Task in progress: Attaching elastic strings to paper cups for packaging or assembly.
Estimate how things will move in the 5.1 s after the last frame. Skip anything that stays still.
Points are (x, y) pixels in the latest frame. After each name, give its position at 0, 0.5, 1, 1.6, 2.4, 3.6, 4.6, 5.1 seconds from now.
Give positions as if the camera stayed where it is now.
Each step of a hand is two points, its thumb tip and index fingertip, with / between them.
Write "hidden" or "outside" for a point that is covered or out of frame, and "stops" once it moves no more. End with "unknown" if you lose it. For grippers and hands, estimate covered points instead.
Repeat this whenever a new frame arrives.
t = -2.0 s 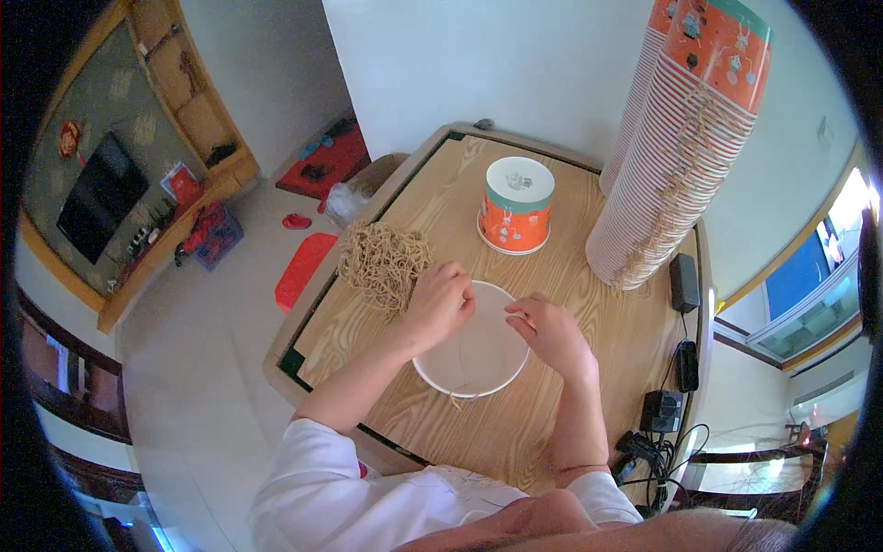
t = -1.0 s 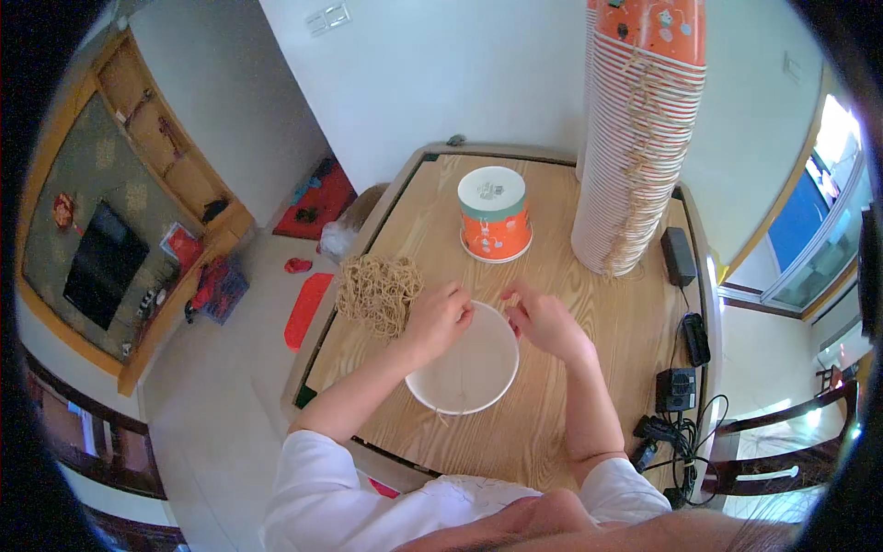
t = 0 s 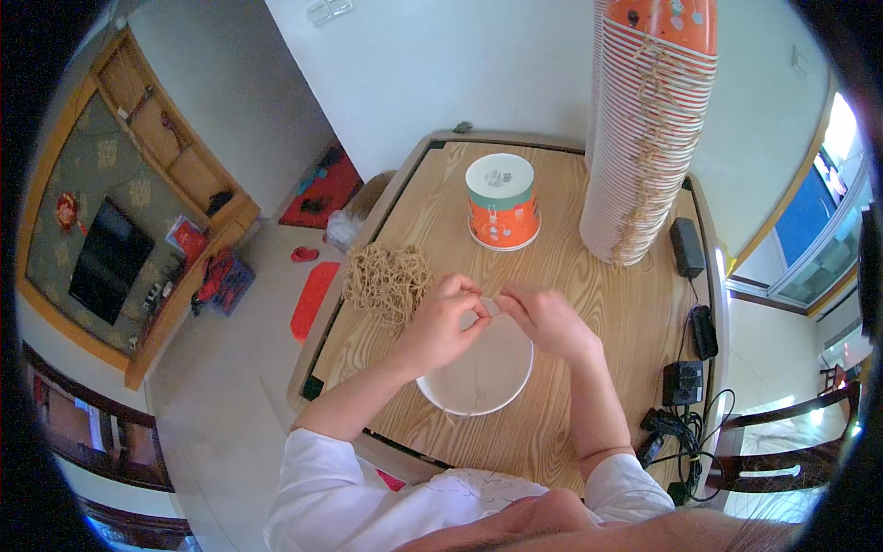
orange paper cup with white interior: (475, 359) (474, 358) (474, 358) (468, 359) (502, 399) (513, 396) (496, 390) (496, 389)
tan elastic string: (479, 356) (480, 355) (482, 355) (479, 358) (498, 376) stops
right hand: (509, 303)/(510, 301) (518, 295)/(517, 294) (514, 302)/(515, 302) (505, 311)/(498, 302) (512, 303)/(511, 298) (509, 316)/(506, 311) (506, 320)/(507, 313) (503, 322)/(509, 311)

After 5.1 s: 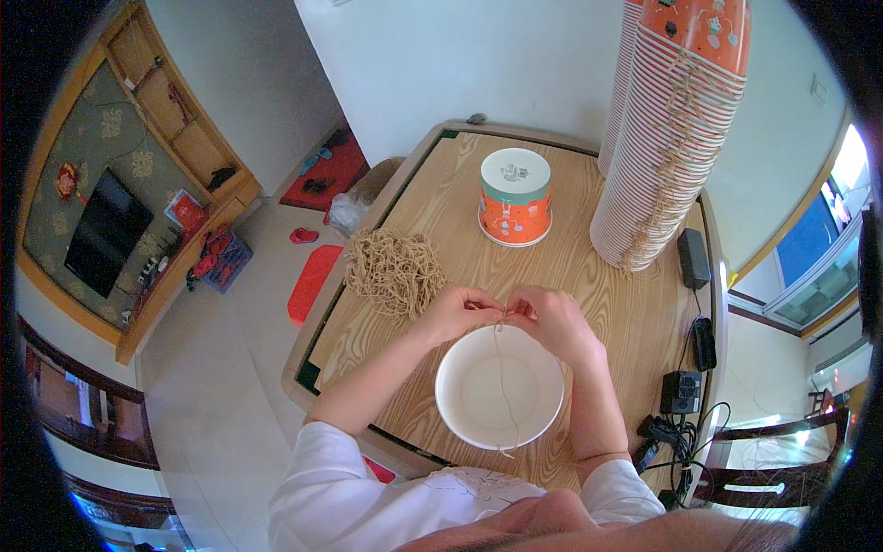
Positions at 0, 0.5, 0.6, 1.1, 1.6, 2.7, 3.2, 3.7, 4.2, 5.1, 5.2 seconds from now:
tan elastic string: (502, 375) (503, 372) (505, 372) (488, 359) (492, 365) (493, 373) (491, 374) (497, 377) (497, 378) (500, 378) (507, 387)
left hand: (498, 316)/(500, 311) (496, 310)/(498, 308) (490, 302)/(491, 301) (468, 283)/(472, 286) (482, 290)/(483, 291) (481, 306)/(480, 300) (482, 316)/(481, 307) (491, 320)/(486, 310) (486, 317)/(481, 311) (500, 321)/(506, 316) (503, 323)/(506, 322)
right hand: (512, 319)/(517, 308) (514, 316)/(518, 304) (514, 314)/(518, 302) (512, 324)/(517, 315) (503, 316)/(504, 308) (499, 315)/(499, 309) (501, 317)/(502, 307) (497, 319)/(498, 310) (498, 317)/(500, 309) (500, 311)/(509, 303) (510, 311)/(519, 302)

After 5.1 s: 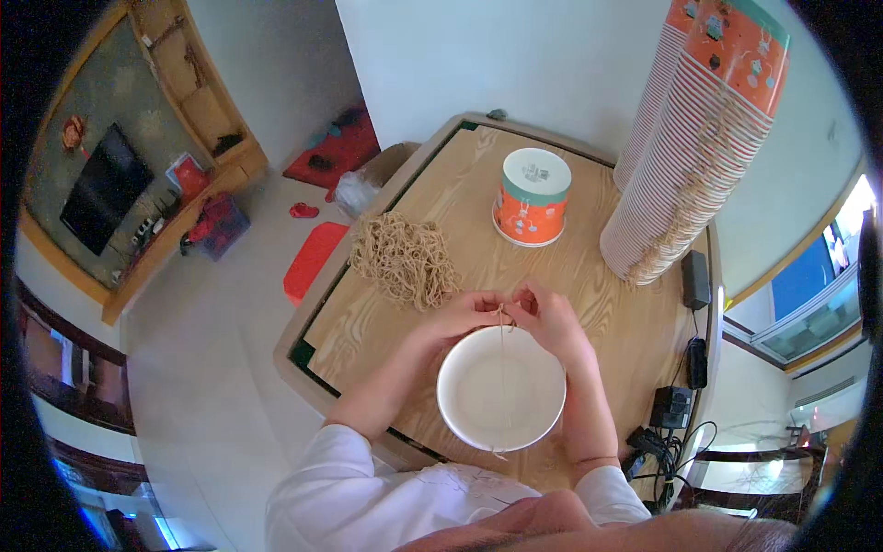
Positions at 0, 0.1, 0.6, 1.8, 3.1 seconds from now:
orange paper cup with white interior: (501, 388) (504, 395) (510, 403) (487, 400) (508, 444)
tan elastic string: (502, 375) (509, 385) (520, 389) (498, 390) (550, 428)
left hand: (509, 318)/(514, 314) (511, 321)/(513, 320) (506, 328)/(502, 333) (469, 354)/(467, 343) (493, 396)/(493, 389)
right hand: (510, 309)/(519, 302) (521, 310)/(531, 302) (506, 339)/(520, 319) (553, 354)/(548, 339) (554, 373)/(553, 363)

